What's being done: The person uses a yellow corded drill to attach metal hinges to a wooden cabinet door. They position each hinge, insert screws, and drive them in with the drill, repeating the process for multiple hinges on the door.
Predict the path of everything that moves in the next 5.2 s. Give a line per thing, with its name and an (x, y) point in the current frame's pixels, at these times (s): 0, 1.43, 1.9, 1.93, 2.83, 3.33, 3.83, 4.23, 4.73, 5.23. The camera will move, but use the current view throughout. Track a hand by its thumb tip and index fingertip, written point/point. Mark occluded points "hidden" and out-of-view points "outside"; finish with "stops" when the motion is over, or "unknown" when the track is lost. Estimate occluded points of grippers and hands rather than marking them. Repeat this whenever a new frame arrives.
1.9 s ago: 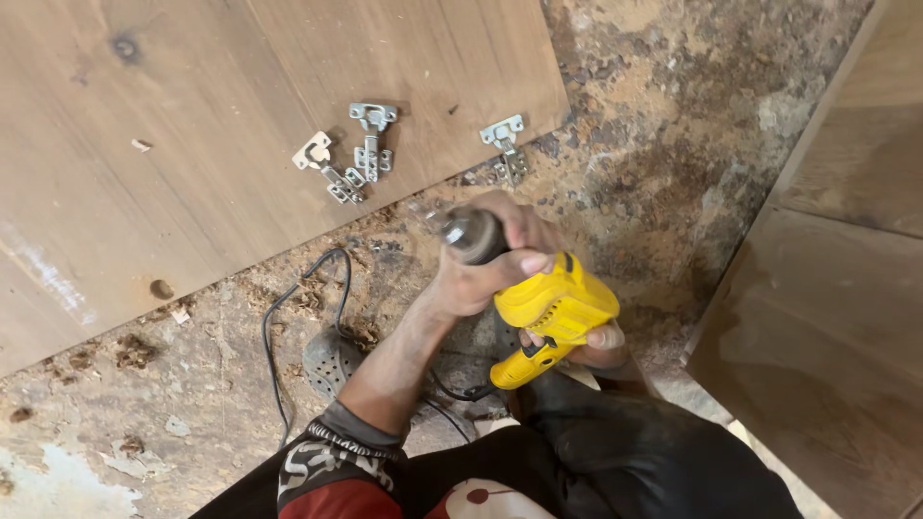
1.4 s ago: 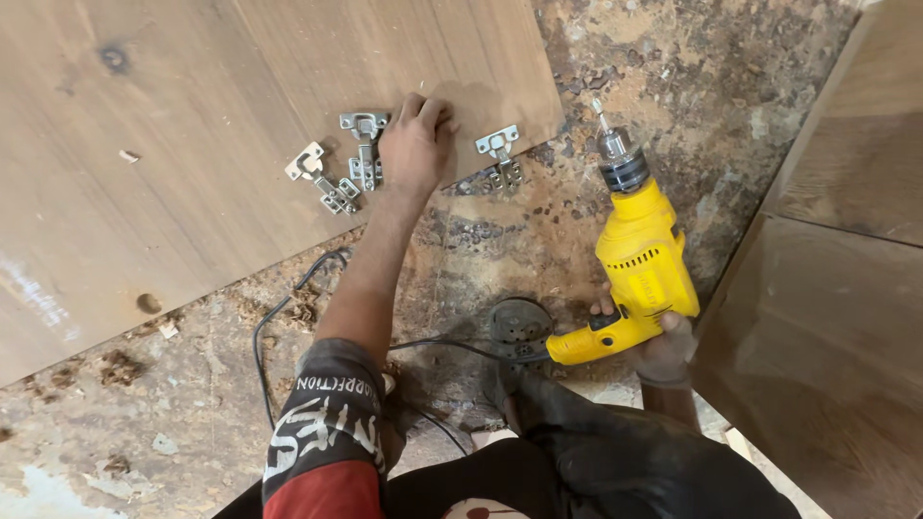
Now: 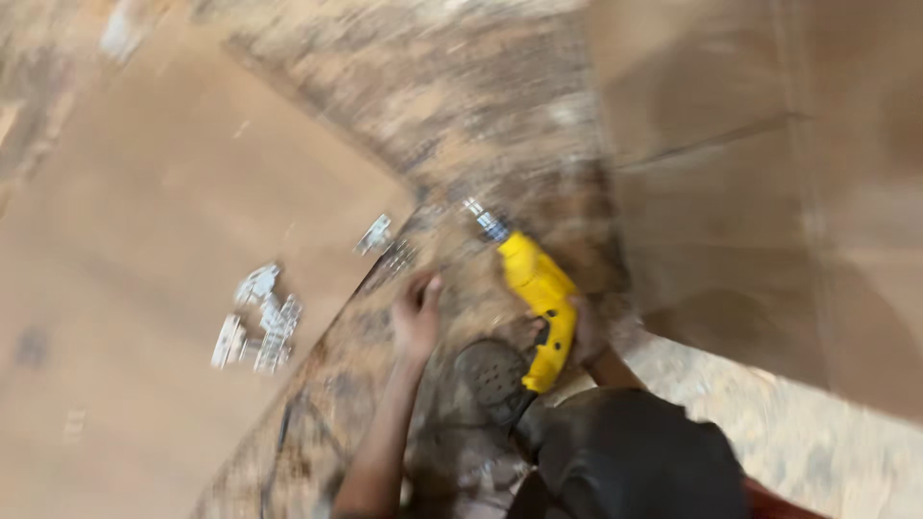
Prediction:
yellow corded drill: (537, 281) (542, 284) (542, 284) (542, 284) (577, 287) (595, 236) (585, 193) (579, 215) (584, 183) (577, 187)
orange box of screws: hidden hidden (324, 158) (323, 159) (339, 186) stops
left hand: (437, 280)/(432, 272) (417, 240)/(410, 236) (401, 288)/(396, 286) (398, 287)/(392, 285) (409, 249)/(373, 225) (411, 246)/(377, 218) (384, 245)/(379, 217) (382, 244)/(380, 218) (388, 243)/(385, 220) (380, 246)/(385, 220)

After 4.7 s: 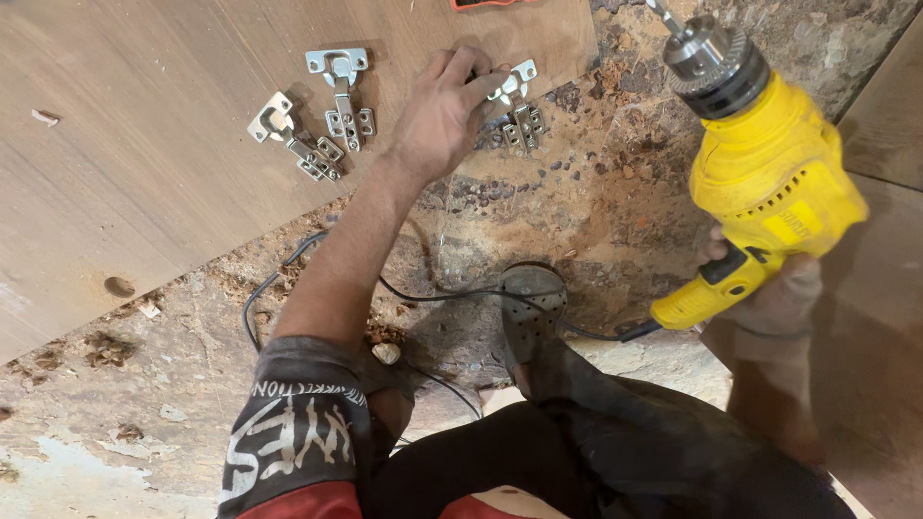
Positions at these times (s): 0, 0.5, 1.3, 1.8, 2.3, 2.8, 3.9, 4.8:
yellow corded drill: (772, 173) (796, 194) (757, 163) (713, 151) (714, 150) (714, 149) (712, 151) (713, 143)
right hand: (809, 263)/(745, 218) (802, 279)/(813, 216) (749, 258)/(772, 189) (720, 230)/(790, 109) (726, 226)/(794, 110) (727, 227)/(795, 114) (716, 221)/(762, 117) (723, 223)/(754, 114)

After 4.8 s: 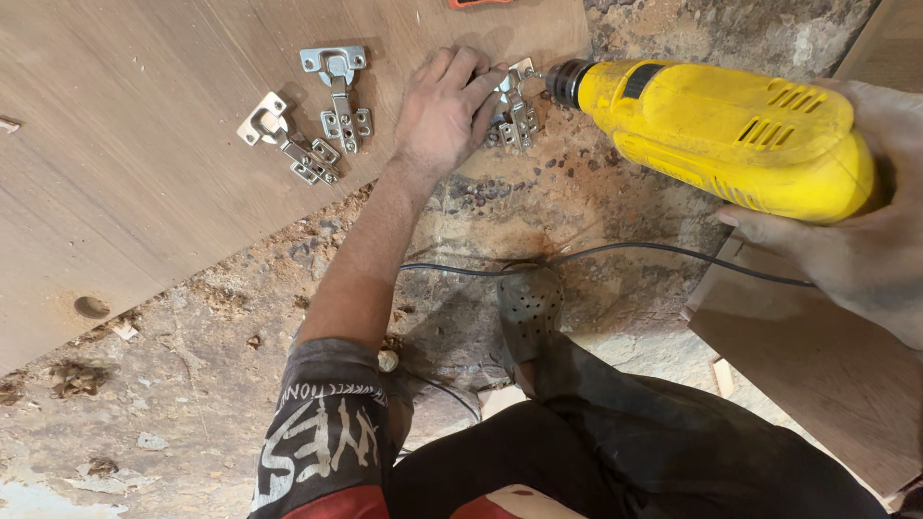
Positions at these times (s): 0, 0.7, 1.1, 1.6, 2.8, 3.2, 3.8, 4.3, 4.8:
yellow corded drill: (718, 133) (716, 133) (717, 133) (717, 134) (663, 171) (647, 160) (635, 143) (638, 111) (703, 195)
left hand: (495, 101)/(501, 69) (496, 101)/(501, 69) (496, 100)/(500, 69) (497, 101)/(502, 68) (487, 114)/(500, 81) (489, 123)/(501, 88) (496, 125)/(507, 87) (497, 108)/(506, 73) outside
right hand: (726, 208)/(753, 105) (724, 210)/(751, 110) (722, 211)/(752, 113) (721, 211)/(749, 113) (676, 258)/(732, 135) (657, 245)/(721, 118) (682, 218)/(689, 92) (671, 184)/(672, 56) (716, 234)/(716, 190)

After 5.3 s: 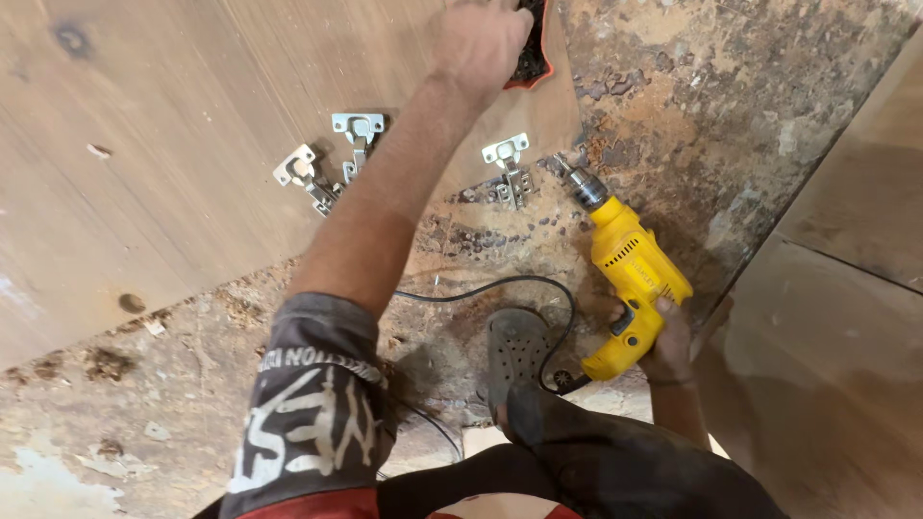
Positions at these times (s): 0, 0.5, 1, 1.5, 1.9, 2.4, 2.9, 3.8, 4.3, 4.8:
yellow corded drill: (635, 267) (642, 286) (632, 289) (684, 236) (644, 137) (605, 156) (573, 139) (566, 178) (664, 236) (640, 283)
small black screw: hidden (515, 176) (501, 194) hidden hidden hidden hidden hidden hidden hidden
left hand: (509, 45)/(510, 38) (503, 186)/(510, 177) (497, 190)/(507, 187) (492, 158)/(502, 170) (511, 141)/(511, 131) (497, 148)/(497, 141) (499, 147)/(498, 138) (453, 120)/(457, 107) (488, 65)/(499, 48) (506, 21)/(508, 20)
right hand: (662, 301)/(631, 274) (673, 331)/(641, 296) (664, 333)/(634, 296) (704, 305)/(726, 229) (667, 196)/(660, 135) (615, 196)/(591, 148) (598, 180)/(586, 138) (624, 233)/(569, 132) (671, 304)/(691, 216) (654, 328)/(639, 293)

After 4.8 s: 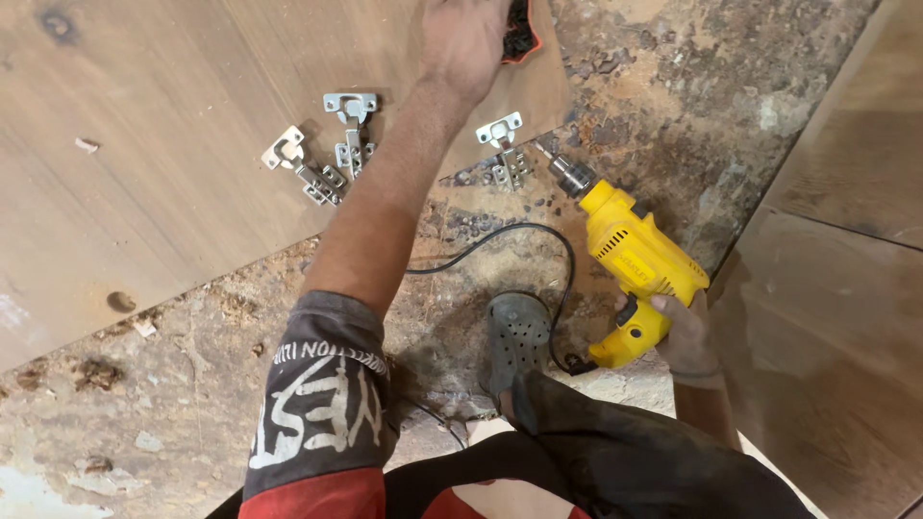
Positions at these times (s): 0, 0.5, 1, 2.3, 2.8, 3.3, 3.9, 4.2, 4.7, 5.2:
yellow corded drill: (637, 257) (614, 244) (598, 230) (555, 184) (561, 135) (271, 120) outside outside (97, 89) (54, 169)
metal cabinet hinge: (352, 127) (352, 127) (352, 127) (352, 127) (299, 151) (118, 288) (106, 216) (120, 264) (120, 281) (120, 280)
small black screw: hidden (478, 141) (466, 149) hidden (372, 14) (41, 143) (34, 162) (30, 170) (25, 182) (14, 252)
left hand: (493, 1)/(495, 1) (468, 139)/(475, 131) (460, 140)/(458, 129) (396, 139)/(385, 119) (360, 153)/(337, 143) (168, 261)/(183, 254) (201, 192)/(208, 183) (216, 248)/(214, 243) (199, 264)/(203, 265) (192, 256)/(205, 253)
right hand: (655, 299)/(638, 267) (639, 297)/(616, 257) (632, 276)/(601, 232) (608, 226)/(557, 194) (619, 198)/(573, 160) (330, 172)/(313, 128) (105, 62)/(169, 30) (129, 50)/(201, 39) (143, 156)/(144, 95) (104, 232)/(50, 139)

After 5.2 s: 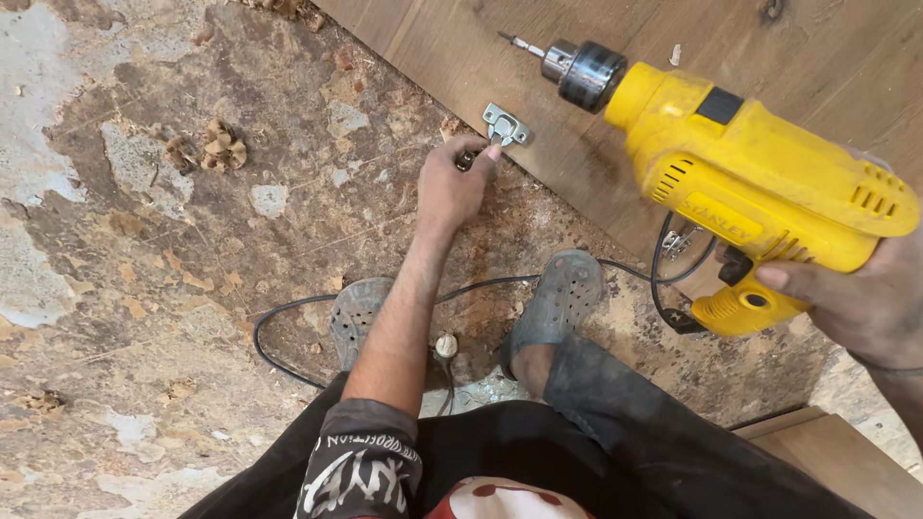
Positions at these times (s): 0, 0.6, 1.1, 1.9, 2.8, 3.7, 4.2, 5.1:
yellow corded drill: (750, 180) (755, 185) (727, 187) (709, 229) (711, 232) (821, 137) (817, 173) (763, 217)
metal cabinet hinge: (495, 136) (499, 132) (501, 132) (503, 131) (503, 134) (568, 114) (502, 140) (499, 132)
small black screw: (506, 36) (507, 35) (512, 78) (529, 136) (528, 137) outside (573, 4) (539, 106)
left hand: (494, 151)/(485, 150) (498, 144)/(483, 145) (491, 150)/(483, 145) (491, 152)/(483, 144) (490, 156)/(483, 146) (553, 131)/(551, 110) (498, 161)/(486, 162) (492, 156)/(481, 162)
right hand: (755, 269)/(775, 172) (755, 279)/(782, 178) (728, 269)/(774, 168) (717, 311)/(765, 201) (727, 311)/(764, 209) (842, 294)/(829, 245) (856, 298)/(834, 250) (760, 325)/(766, 280)

